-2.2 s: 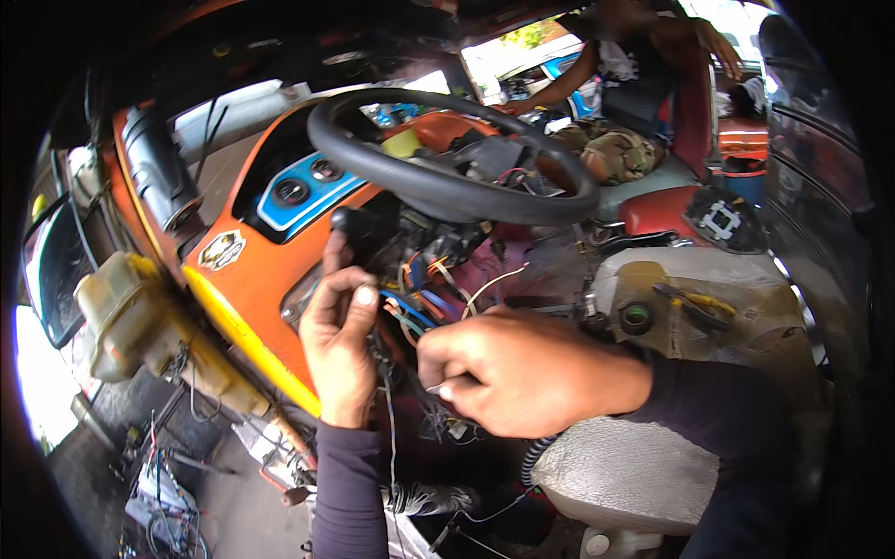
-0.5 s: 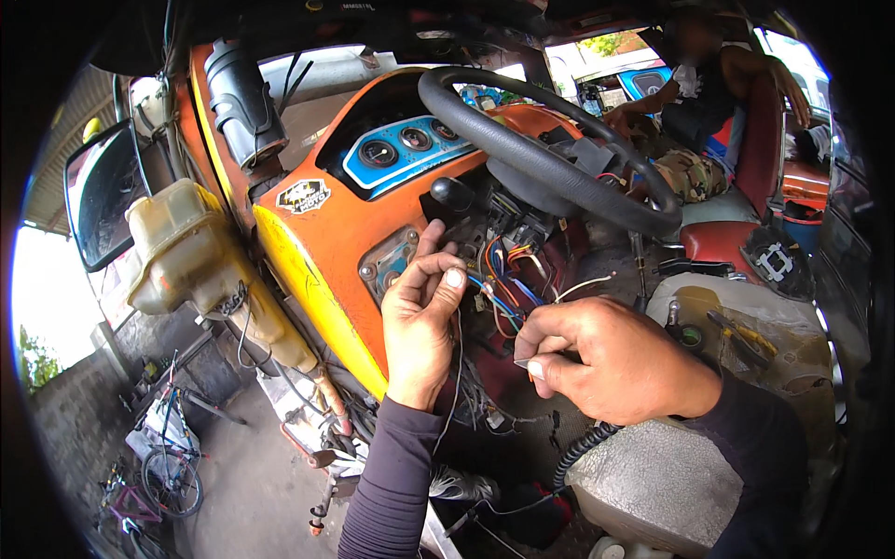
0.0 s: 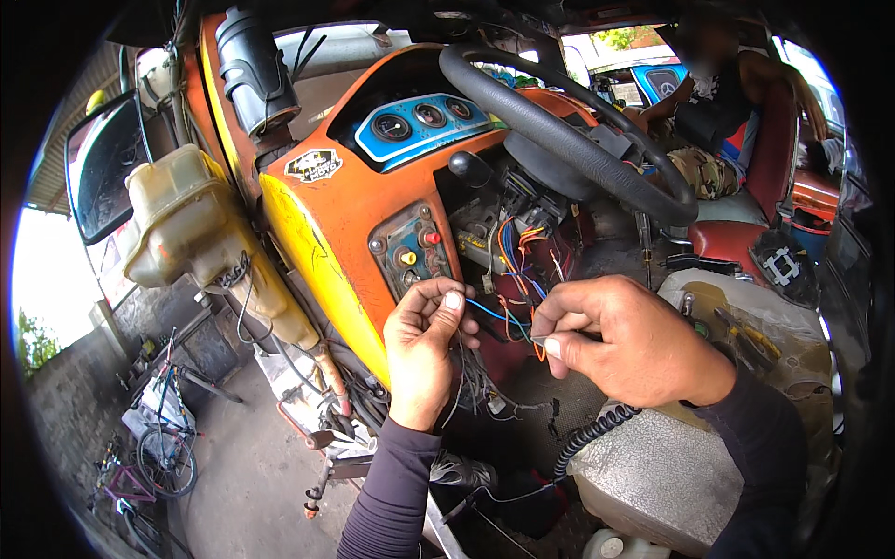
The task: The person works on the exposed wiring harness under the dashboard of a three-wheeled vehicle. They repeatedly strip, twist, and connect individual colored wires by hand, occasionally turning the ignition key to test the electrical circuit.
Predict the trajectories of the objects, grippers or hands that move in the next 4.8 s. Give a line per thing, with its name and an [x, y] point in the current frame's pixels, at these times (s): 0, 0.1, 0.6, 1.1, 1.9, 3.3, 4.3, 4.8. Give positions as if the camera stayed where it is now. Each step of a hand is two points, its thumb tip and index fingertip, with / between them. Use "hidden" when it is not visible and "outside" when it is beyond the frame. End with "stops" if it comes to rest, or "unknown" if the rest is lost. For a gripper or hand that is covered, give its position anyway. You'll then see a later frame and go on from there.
multicolored wiring harness: [517, 286] [516, 286] [513, 284] [512, 289] [514, 291] [516, 291] [517, 285] [524, 261]
test light with coiled cord: [684, 313] [684, 309] [665, 309] hidden hidden hidden hidden hidden
long thin grey wire: [459, 384] [459, 388] [458, 400] [454, 405] [453, 402] hidden hidden [457, 357]
small metal blade: [538, 341] [540, 336] [531, 351] [526, 360] [524, 362] hidden hidden [514, 351]
left hand: [457, 293]/[461, 285] [455, 295]/[460, 287] [460, 291]/[465, 285] [456, 303]/[460, 297] [454, 312]/[457, 304] [514, 328]/[522, 320] [468, 303]/[457, 288] [470, 229]/[449, 240]
right hand: [553, 348]/[549, 348] [555, 343]/[547, 342] [543, 351]/[538, 351] [538, 363]/[529, 363] [534, 367]/[521, 359] [549, 359]/[534, 358] [533, 369]/[519, 362] [527, 356]/[517, 348]

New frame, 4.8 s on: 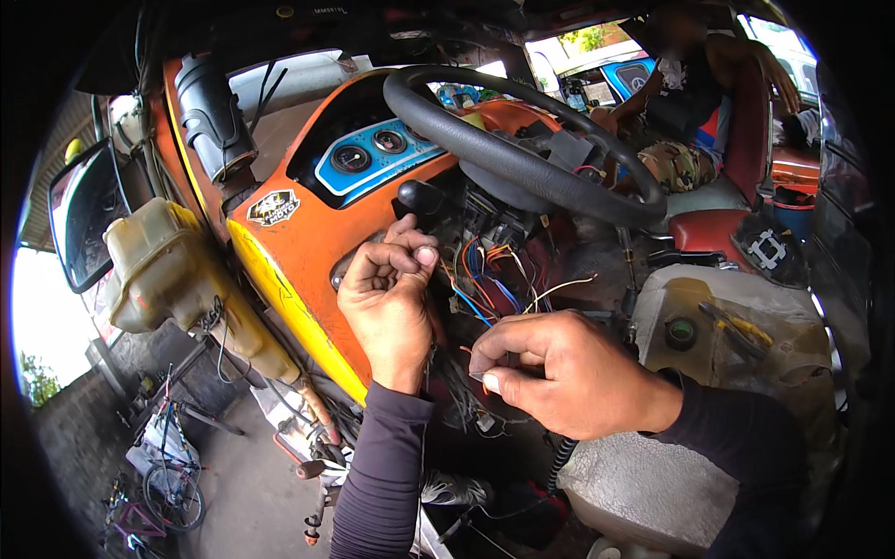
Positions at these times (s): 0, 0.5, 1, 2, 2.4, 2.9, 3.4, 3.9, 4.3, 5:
multicolored wiring harness: [482, 284] [492, 272] [492, 266] [469, 271] [494, 289] [479, 261] [482, 265] [474, 273] [474, 277] [476, 281]
test light with coiled cord: hidden hidden hidden hidden [641, 271] [651, 294] [647, 303] [645, 316] [649, 318] [641, 329]
long thin grey wire: [427, 384] [439, 367] [439, 396] [430, 389] [442, 407] [444, 421] [458, 437] [461, 428] [449, 435] [450, 435]
small metal blade: [478, 376] [478, 375] [484, 359] [469, 337] [477, 297] [480, 338] [486, 348] [482, 359] [494, 358] [491, 362]
left hand: [429, 255]/[408, 270] [441, 229]/[416, 242] [440, 235]/[415, 242] [437, 252]/[414, 263] [446, 255]/[427, 264] [450, 275]/[435, 283] [450, 299]/[445, 302] [451, 298]/[443, 294] [452, 290]/[443, 297] [449, 310]/[443, 316]
right hand: [491, 379]/[482, 372] [494, 376]/[481, 370] [497, 364]/[487, 363] [488, 345]/[485, 348] [487, 299]/[480, 297] [498, 332]/[488, 315] [502, 350]/[493, 325] [494, 364]/[474, 339] [509, 365]/[494, 332] [499, 369]/[486, 344]

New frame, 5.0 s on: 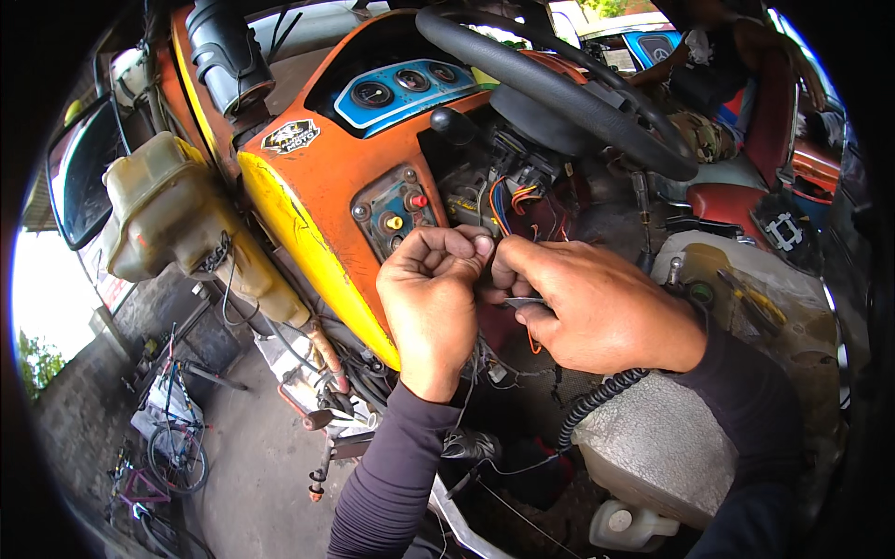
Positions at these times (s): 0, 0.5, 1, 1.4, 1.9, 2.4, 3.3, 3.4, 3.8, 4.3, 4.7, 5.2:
multicolored wiring harness: [508, 217] [504, 222] [504, 219] [510, 200] [518, 191] [521, 244] [500, 223] [499, 215] [510, 199] [510, 191] [510, 224] [504, 286]
test light with coiled cord: [674, 279] [661, 286] [678, 290] [688, 280] [691, 274] [686, 271] [676, 264] [678, 263] [692, 262] [698, 258] [700, 256] [590, 192]
long thin grey wire: [473, 380] [461, 386] [450, 394] hidden hidden hidden hidden hidden [458, 384] [456, 367] hidden hidden
small metal blade: [520, 302] [508, 297] [510, 286] [523, 266] [527, 258] [539, 229] [513, 269] [514, 267] [522, 247] [533, 212] [536, 215] hidden
left hand: [476, 246]/[471, 252] [471, 249]/[464, 252] [454, 193]/[448, 198] [465, 170]/[458, 177] [473, 156]/[460, 160] [471, 208]/[459, 218] [456, 221]/[448, 232] [452, 219]/[443, 227] [459, 194]/[445, 201] [456, 158]/[441, 162] [445, 192]/[426, 202] [439, 311]/[425, 325]
right hand: [528, 311]/[516, 283] [517, 303]/[510, 291] [526, 293]/[514, 286] [531, 274]/[520, 268] [532, 265]/[524, 256] [550, 241]/[525, 192] [531, 272]/[530, 260] [526, 270]/[525, 256] [538, 252]/[537, 239] [544, 217]/[545, 206] [550, 224]/[544, 205] [443, 137]/[458, 115]

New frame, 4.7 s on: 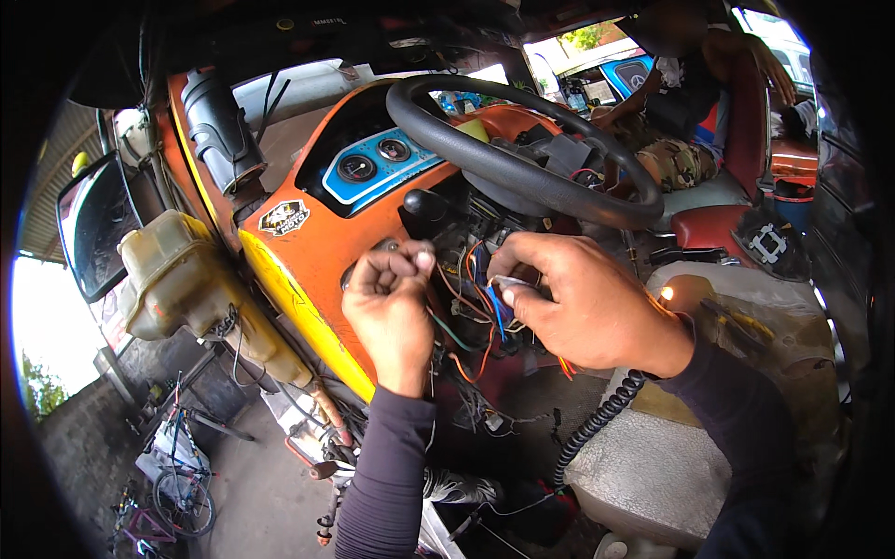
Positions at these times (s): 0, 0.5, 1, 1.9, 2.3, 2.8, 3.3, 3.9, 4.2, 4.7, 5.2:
multicolored wiring harness: [482, 291] [487, 343] [484, 340] [472, 324] [481, 325] [510, 334] [521, 344] stops
test light with coiled cord: [661, 300] [556, 251] [554, 242] [596, 334] [611, 375] [622, 379] [640, 410] [627, 417] [622, 413] [623, 375] [627, 364]
left hand: [425, 263]/[407, 275] [428, 370]/[416, 384] [427, 383]/[413, 393] [430, 381]/[418, 397] [432, 397]/[419, 409] [471, 395]/[458, 403] [482, 391]/[468, 401] [494, 400]/[483, 405] [495, 401]/[484, 404] [493, 401]/[484, 403] [487, 404]/[481, 407]
right hand: [516, 290]/[510, 272] [419, 213]/[430, 192] [410, 213]/[428, 190] [490, 381]/[487, 363] [484, 385]/[483, 377] [513, 402]/[515, 390] [566, 422]/[547, 410] [554, 435]/[530, 418] [548, 423]/[529, 411] [549, 401]/[540, 390] [554, 403]/[542, 393]

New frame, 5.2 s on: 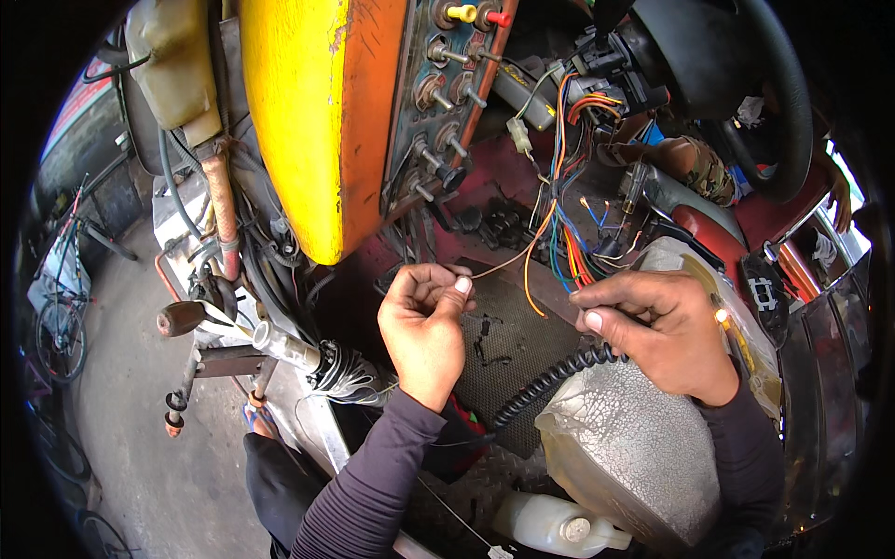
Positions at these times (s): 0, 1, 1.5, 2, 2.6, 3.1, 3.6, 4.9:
multicolored wiring harness: [562, 224] [563, 222] [570, 225] [568, 225] [571, 228] [560, 225] [560, 230] [577, 234]
test light with coiled cord: [719, 319] [723, 316] [717, 359] [721, 346] [690, 326] [664, 311] [699, 304] [671, 329]
long thin grey wire: [380, 391] [383, 392] [373, 413] [373, 410] [377, 442] [489, 416] [367, 429] [469, 344]
left hand: [461, 279]/[453, 280] [461, 282]/[451, 280] [495, 300]/[479, 301] [475, 289]/[469, 281] [544, 319]/[566, 326] [540, 300]/[546, 318] [519, 328]/[527, 346] [480, 347]/[476, 313]
right hand: [592, 320]/[577, 299] [599, 314]/[583, 292] [581, 334]/[571, 307] [590, 323]/[580, 300] [598, 317]/[581, 297] [618, 320]/[599, 296] [581, 343]/[576, 318] [551, 338]/[549, 313]

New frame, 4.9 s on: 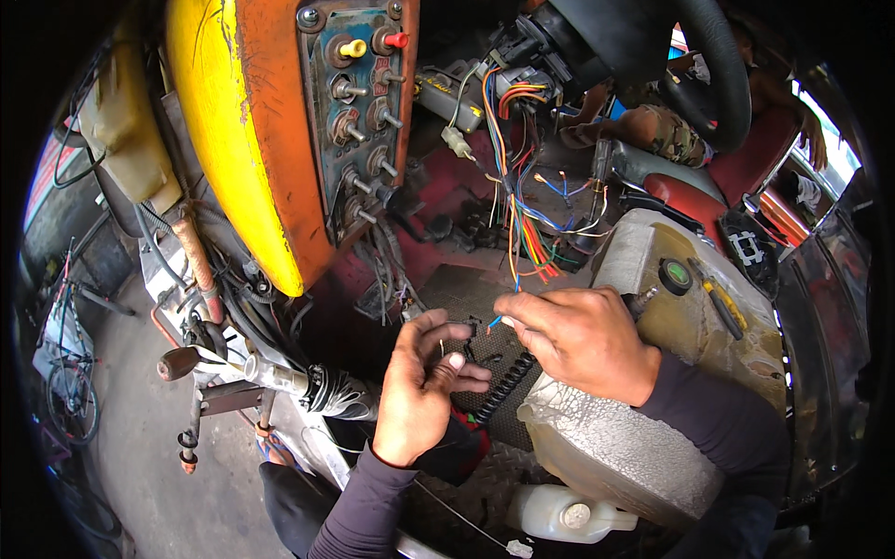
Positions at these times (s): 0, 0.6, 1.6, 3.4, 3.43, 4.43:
multicolored wiring harness: [523, 226] [520, 225] [526, 223] [503, 225] stops
test light with coiled cord: [636, 303] [638, 300] [633, 304] [602, 293] [601, 302] [586, 295]
left hand: [453, 351]/[445, 319] [459, 344]/[463, 318] [484, 323]/[475, 312] [441, 321]/[440, 320] stops
right hand: [515, 332]/[508, 308] [520, 330]/[508, 307] [513, 330]/[514, 309] [551, 293]/[545, 253] [551, 302]/[543, 260] [540, 298]/[527, 274]

